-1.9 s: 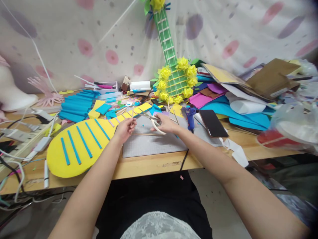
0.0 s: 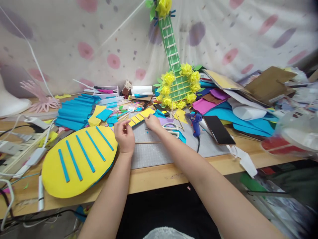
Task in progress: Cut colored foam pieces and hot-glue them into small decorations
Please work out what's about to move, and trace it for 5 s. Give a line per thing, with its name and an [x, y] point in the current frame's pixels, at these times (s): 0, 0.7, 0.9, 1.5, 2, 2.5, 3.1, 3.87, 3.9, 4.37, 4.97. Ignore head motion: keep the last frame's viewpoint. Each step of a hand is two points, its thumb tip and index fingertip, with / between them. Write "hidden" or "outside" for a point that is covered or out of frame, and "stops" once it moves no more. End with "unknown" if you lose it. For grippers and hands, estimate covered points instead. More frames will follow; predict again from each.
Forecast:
white-handled scissors: [169, 129] [169, 129] [169, 129] [169, 129] [165, 131] [162, 130] [164, 128] [158, 128] [158, 128] [155, 128] [155, 126]
thin wooden stick: [125, 121] [122, 118] [131, 123] [142, 121] [144, 125] [142, 127] [141, 126] [147, 125] [147, 125] [144, 124] [144, 123]
left hand: [129, 125]/[132, 122] [121, 125]/[123, 121] [133, 124]/[135, 122] [144, 122]/[147, 120] [143, 121]/[145, 121] [143, 123]/[145, 122] [143, 122]/[145, 124] [149, 126]/[150, 128] [149, 125]/[150, 128] [147, 125]/[148, 127] [146, 124]/[145, 127]
right hand: [145, 117]/[147, 119] [145, 117]/[146, 119] [145, 116]/[146, 120] [142, 121]/[146, 126] [164, 128]/[164, 125] [169, 133]/[167, 129] [159, 132]/[163, 127] [153, 133]/[157, 130] [153, 133]/[157, 130] [155, 130]/[156, 130] [155, 129]/[157, 129]

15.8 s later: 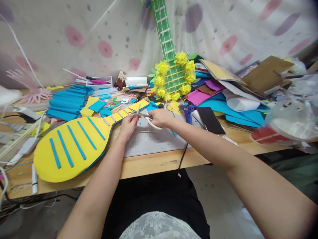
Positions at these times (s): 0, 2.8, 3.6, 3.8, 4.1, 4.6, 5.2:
white-handled scissors: [147, 118] [162, 113] [150, 117] [146, 116] [153, 111] [149, 118] [149, 119]
thin wooden stick: [137, 114] hidden [143, 121] stops
short wooden stick piece: hidden hidden [134, 110] [126, 109] [126, 109] [138, 115] [138, 116]
right hand: [147, 120]/[151, 119] [161, 113]/[164, 112] [142, 120]/[149, 123] [140, 119]/[146, 124] [148, 114]/[154, 118] [147, 124]/[152, 118] [147, 124]/[154, 121]

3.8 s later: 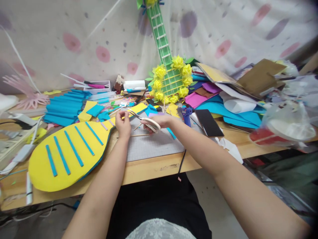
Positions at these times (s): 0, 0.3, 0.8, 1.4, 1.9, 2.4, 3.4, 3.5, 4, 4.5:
white-handled scissors: [144, 119] [152, 114] [148, 122] [148, 122] [149, 121] [146, 122] [143, 123] [142, 122] [143, 122] [149, 120]
short wooden stick piece: [124, 114] [124, 113] [137, 119] [136, 120] [137, 119] [134, 120] [130, 117] [130, 117] [130, 118] [134, 118]
left hand: [127, 112]/[126, 113] [125, 111]/[123, 113] [138, 119]/[136, 118] [139, 120]/[139, 122] [140, 120]/[138, 120] [140, 120]/[136, 119] [136, 119]/[131, 119] [136, 119]/[130, 119] [137, 120]/[132, 120] [137, 119]/[134, 119]
right hand: [139, 123]/[145, 128] [146, 118]/[152, 122] [146, 128]/[151, 122] [146, 128]/[152, 124] [147, 128]/[152, 123] [144, 128]/[149, 121] [139, 128]/[147, 124] [139, 128]/[147, 124] [140, 128]/[148, 124] [144, 126]/[150, 123]

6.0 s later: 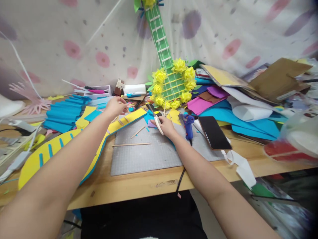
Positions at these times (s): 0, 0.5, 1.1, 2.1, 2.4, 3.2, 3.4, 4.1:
white-handled scissors: [156, 118] [156, 118] [156, 118] [149, 130] [147, 131] [147, 130] [147, 130] [150, 126]
short wooden stick piece: [126, 104] hidden hidden [135, 125] [134, 126] [133, 126] [134, 126] [136, 124]
left hand: [128, 106]/[127, 104] [130, 107]/[131, 106] [134, 114]/[132, 110] [136, 128]/[138, 126] [135, 128]/[137, 126] [135, 128]/[138, 128] [136, 129]/[139, 129] [136, 128]/[138, 126]
right hand: [151, 121]/[157, 125] [151, 120]/[157, 124] [151, 120]/[157, 124] [146, 135]/[151, 131] [144, 137]/[149, 133] [144, 136]/[151, 133] [144, 136]/[150, 132] [147, 129]/[154, 131]

